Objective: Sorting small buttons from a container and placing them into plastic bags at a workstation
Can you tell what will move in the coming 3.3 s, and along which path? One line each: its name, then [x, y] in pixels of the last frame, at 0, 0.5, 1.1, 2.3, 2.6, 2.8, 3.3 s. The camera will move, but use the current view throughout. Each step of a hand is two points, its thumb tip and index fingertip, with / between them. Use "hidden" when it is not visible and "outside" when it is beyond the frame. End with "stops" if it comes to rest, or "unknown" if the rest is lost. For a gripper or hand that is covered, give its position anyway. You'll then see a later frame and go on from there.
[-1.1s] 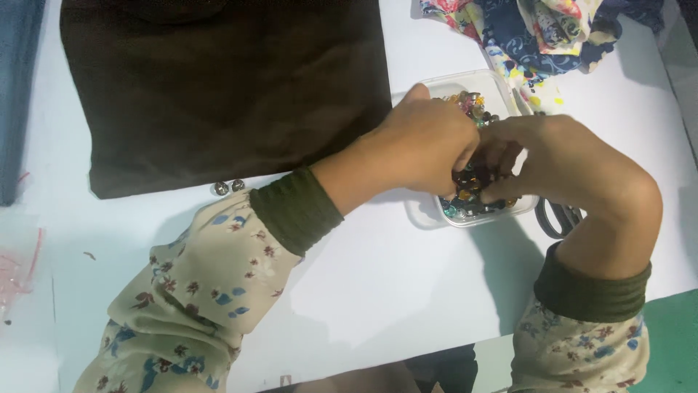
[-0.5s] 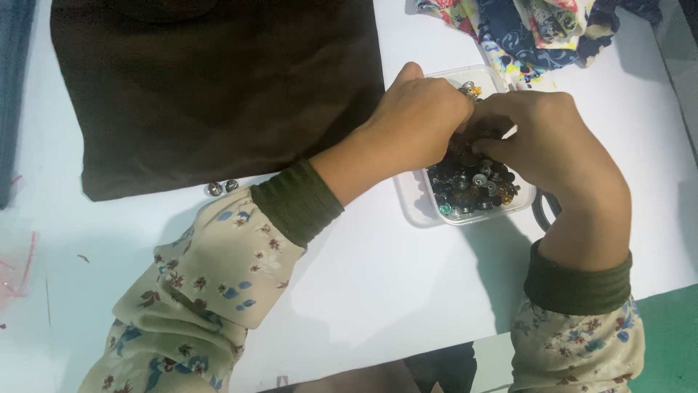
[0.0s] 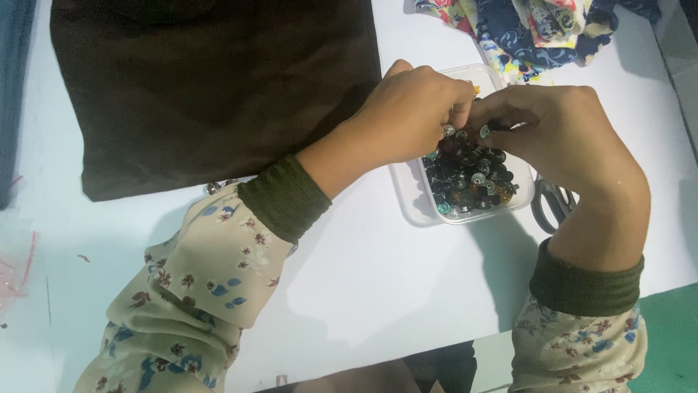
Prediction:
left hand: [429, 129]/[452, 129] [456, 159]/[468, 163] [461, 175]/[459, 174] [467, 172]/[472, 164] [465, 159]/[469, 156] [450, 137]/[474, 150] [434, 162]/[444, 176]
right hand: [491, 143]/[469, 123] [497, 134]/[481, 115] [501, 167]/[498, 175] [539, 124]/[506, 136] [540, 121]/[506, 138] [532, 141]/[505, 135] [507, 148]/[491, 155]

